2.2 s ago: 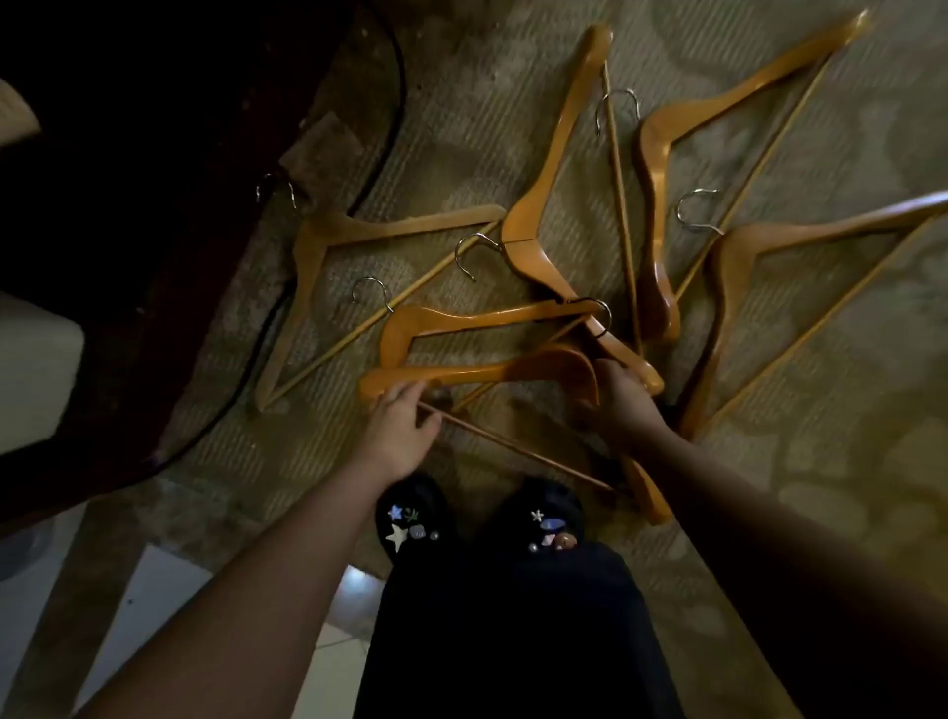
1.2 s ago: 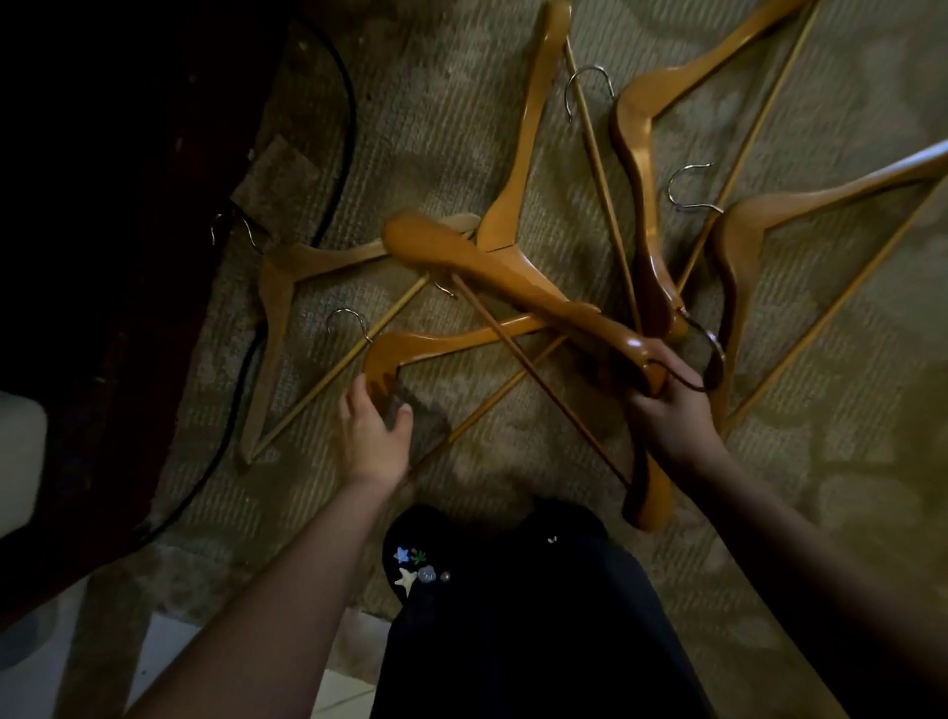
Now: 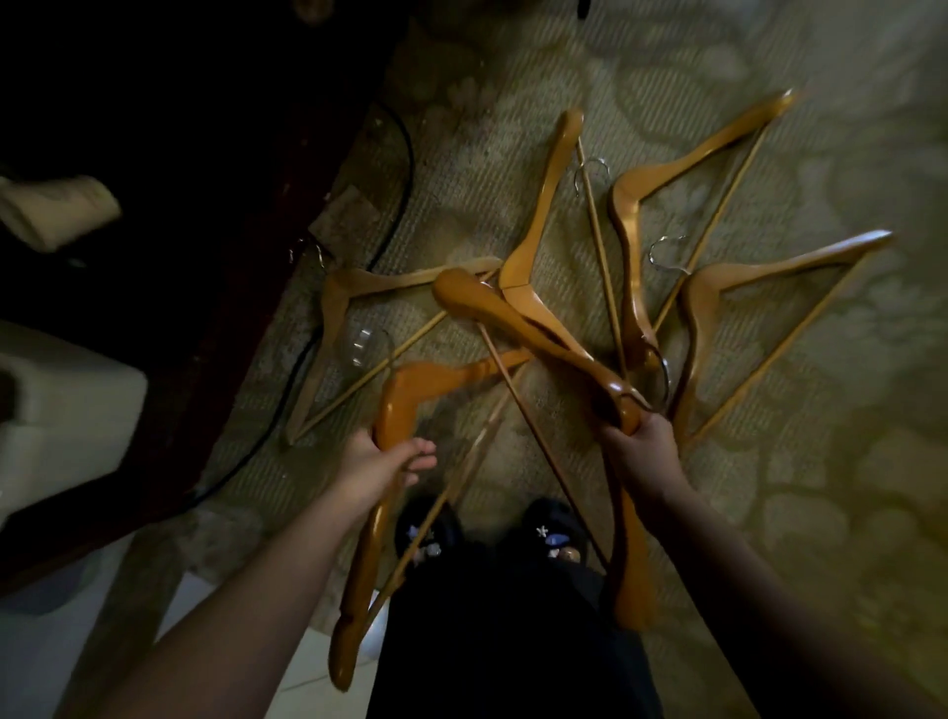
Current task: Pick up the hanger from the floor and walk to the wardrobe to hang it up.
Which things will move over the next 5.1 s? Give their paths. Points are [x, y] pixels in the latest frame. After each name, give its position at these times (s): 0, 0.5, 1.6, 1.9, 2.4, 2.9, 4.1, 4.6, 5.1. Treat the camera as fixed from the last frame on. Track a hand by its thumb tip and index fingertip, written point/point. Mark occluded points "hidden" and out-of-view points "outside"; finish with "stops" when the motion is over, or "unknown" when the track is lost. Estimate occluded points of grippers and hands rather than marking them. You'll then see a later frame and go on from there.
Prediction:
broad-shouldered wooden hanger: [607, 388] [818, 620] hidden hidden hidden hidden hidden hidden hidden
left hand: [424, 443]/[419, 437] outside unknown
right hand: [590, 415]/[587, 408] outside unknown

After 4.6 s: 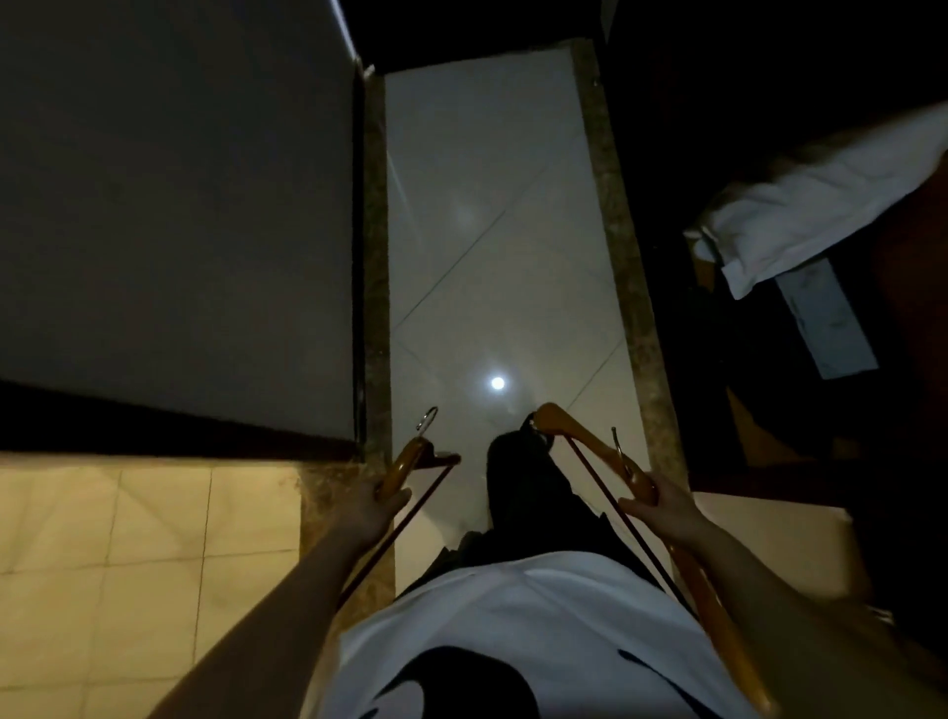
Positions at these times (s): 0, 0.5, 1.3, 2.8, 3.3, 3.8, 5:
broad-shouldered wooden hanger: [634, 479] [688, 339] [666, 193] hidden hidden hidden hidden
slim notched wooden hanger: [413, 454] [505, 224] [551, 80] hidden hidden hidden hidden
left hand: [409, 489]/[403, 497] [490, 261]/[484, 269] [523, 101]/[516, 102] unknown
right hand: [620, 503]/[630, 483] [667, 363]/[686, 358] [647, 213]/[662, 223] outside unknown

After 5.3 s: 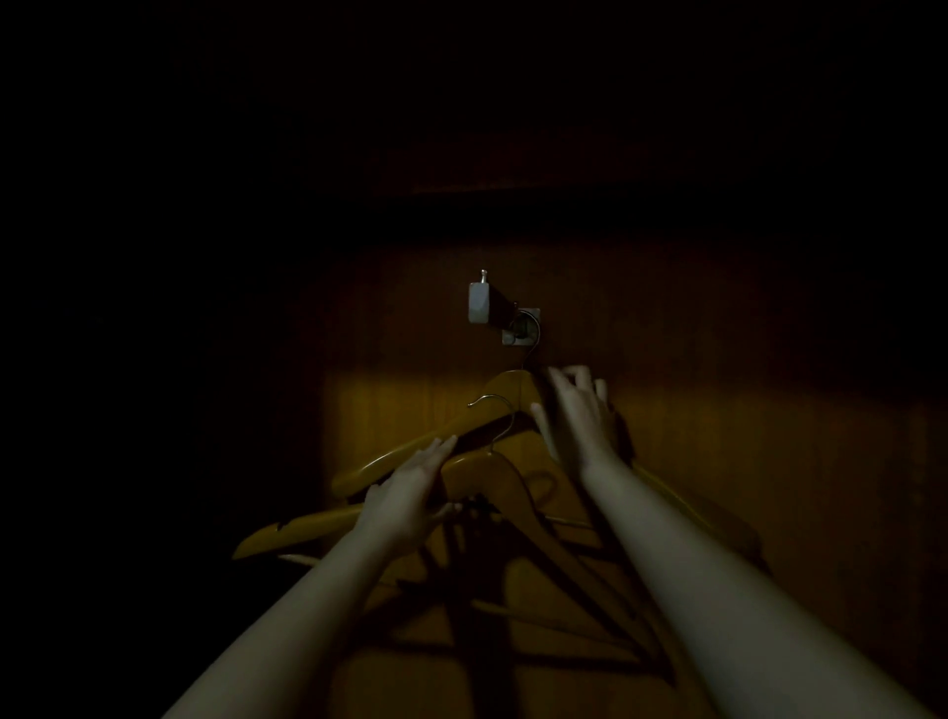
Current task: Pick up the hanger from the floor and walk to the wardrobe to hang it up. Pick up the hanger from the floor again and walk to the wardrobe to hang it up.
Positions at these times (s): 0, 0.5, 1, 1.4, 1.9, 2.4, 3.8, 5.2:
broad-shouldered wooden hanger: [515, 391] [526, 419] [526, 419] [526, 419] [526, 419] [526, 419] hidden hidden
slim notched wooden hanger: [486, 474] [512, 479] [545, 378] [517, 383] [515, 388] [509, 398] hidden hidden
left hand: [455, 508]/[452, 429] [488, 517]/[479, 437] [503, 413]/[496, 346] [477, 420]/[472, 369] [486, 427]/[452, 379] [496, 616]/[508, 536] unknown
right hand: [537, 398]/[549, 361] [517, 522]/[524, 433] [564, 411]/[571, 338] [531, 412]/[530, 364] [533, 419]/[544, 365] [541, 583]/[536, 521] unknown

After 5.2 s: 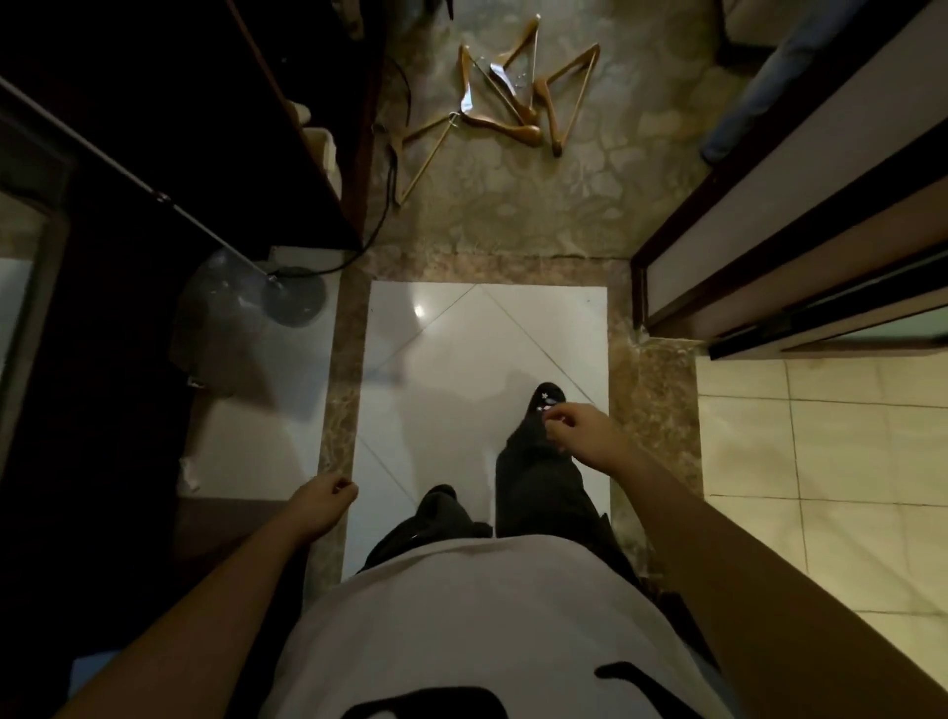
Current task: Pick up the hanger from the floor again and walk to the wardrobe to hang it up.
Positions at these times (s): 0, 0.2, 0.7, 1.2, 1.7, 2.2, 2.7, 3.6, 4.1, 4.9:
broad-shouldered wooden hanger: [542, 86] [542, 86] [542, 86] [542, 86] [542, 86] [542, 86] [542, 86] [542, 86] [538, 88] [556, 67]
left hand: [354, 485]/[354, 491] [441, 401]/[437, 410] [537, 234]/[535, 246] [435, 121]/[437, 129] outside outside outside [538, 78]/[531, 85] [525, 98]/[510, 99] [517, 87]/[499, 88]
right hand: [548, 422]/[540, 424] [628, 389]/[619, 396] [708, 265]/[697, 280] [588, 58]/[579, 77] outside outside outside [548, 77]/[550, 83] [540, 100]/[545, 102] [556, 79]/[559, 78]

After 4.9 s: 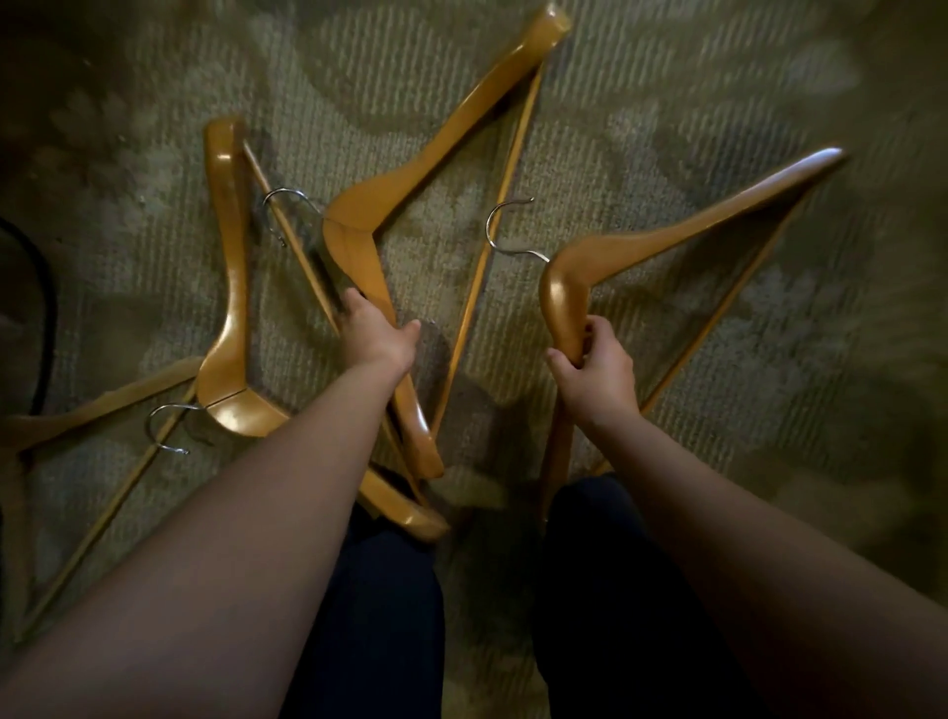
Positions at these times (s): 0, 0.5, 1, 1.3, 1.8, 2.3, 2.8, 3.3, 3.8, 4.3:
broad-shouldered wooden hanger: [354, 219] [364, 226] [349, 197] [350, 195] [222, 434] hidden hidden hidden hidden hidden
broad-shouldered wooden hanger: [570, 273] [594, 265] [595, 279] [655, 271] outside hidden hidden hidden hidden hidden
left hand: [414, 317]/[360, 294] [411, 310]/[384, 307] [399, 303]/[382, 297] [403, 329]/[393, 317] outside/[213, 705] unknown
right hand: [549, 347]/[568, 319] [561, 341]/[584, 310] [570, 357]/[591, 321] [602, 357]/[621, 325] outside/[793, 614] unknown

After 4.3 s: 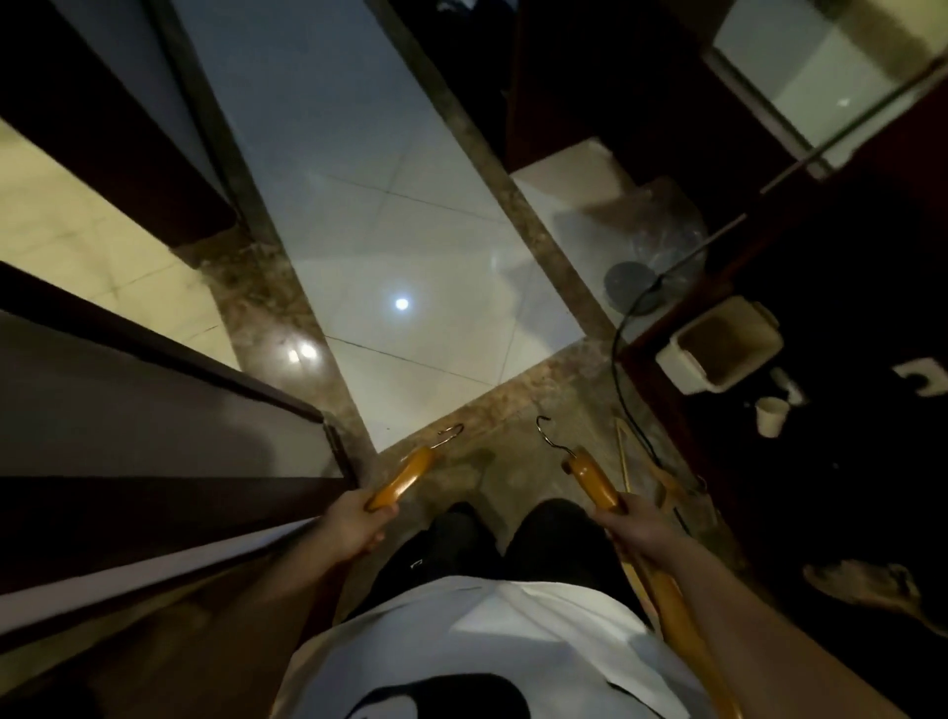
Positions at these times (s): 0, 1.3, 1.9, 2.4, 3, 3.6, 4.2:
broad-shouldered wooden hanger: [415, 465] [426, 158] [289, 81] outside outside outside outside
broad-shouldered wooden hanger: [587, 471] [585, 146] outside outside outside outside outside
left hand: [393, 506]/[395, 515] [420, 182]/[418, 193] [290, 96]/[290, 117] outside outside outside outside
right hand: [585, 509]/[597, 511] [584, 157]/[591, 178] outside/[430, 2] outside outside outside outside

